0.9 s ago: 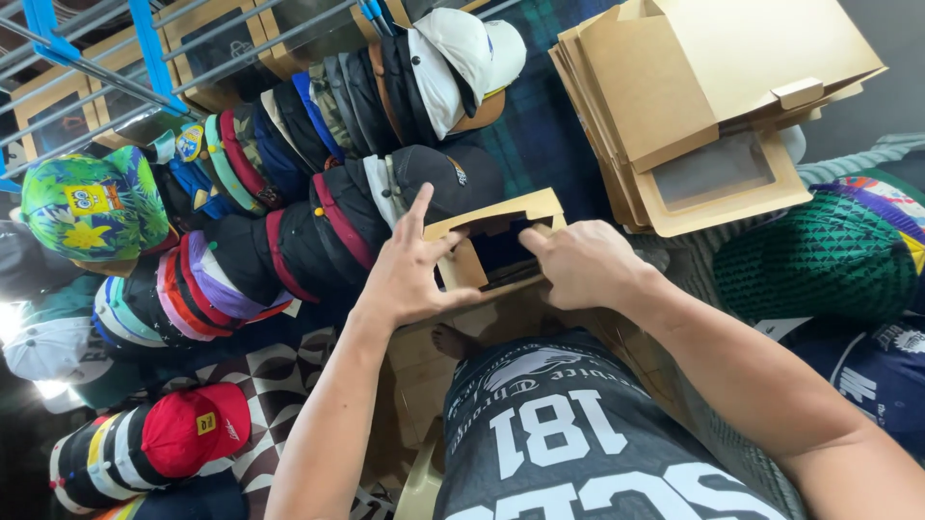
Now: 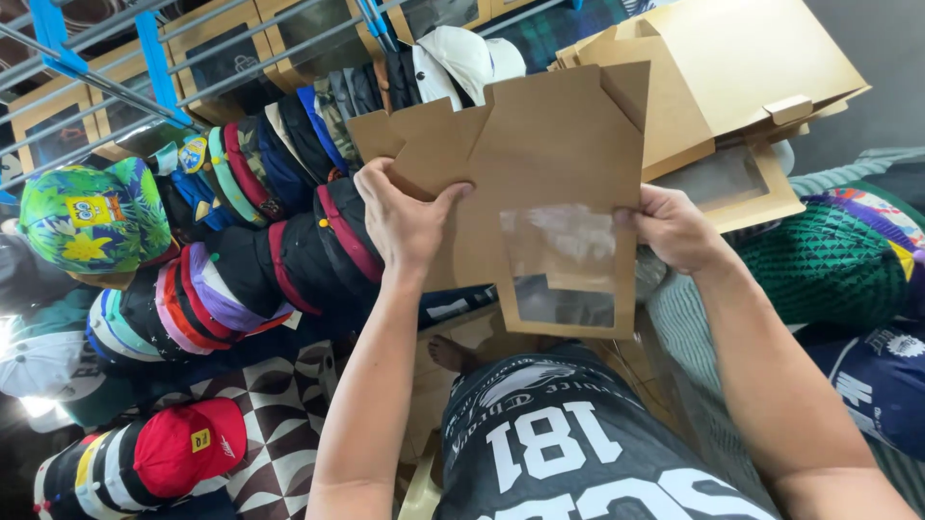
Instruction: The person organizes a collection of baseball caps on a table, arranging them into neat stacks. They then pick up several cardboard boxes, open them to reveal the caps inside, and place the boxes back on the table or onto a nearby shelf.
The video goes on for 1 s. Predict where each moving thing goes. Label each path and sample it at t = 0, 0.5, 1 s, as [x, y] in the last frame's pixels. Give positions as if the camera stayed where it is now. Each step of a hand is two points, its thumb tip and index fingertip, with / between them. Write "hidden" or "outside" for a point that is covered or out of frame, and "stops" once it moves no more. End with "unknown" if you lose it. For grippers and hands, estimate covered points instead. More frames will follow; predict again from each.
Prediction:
brown cardboard box with clear window: [528, 195] [565, 157] hidden
left hand: [469, 191]/[391, 165] [460, 223]/[453, 214] [470, 246]/[456, 226]
right hand: [617, 208]/[604, 196] [650, 201]/[648, 187] unknown

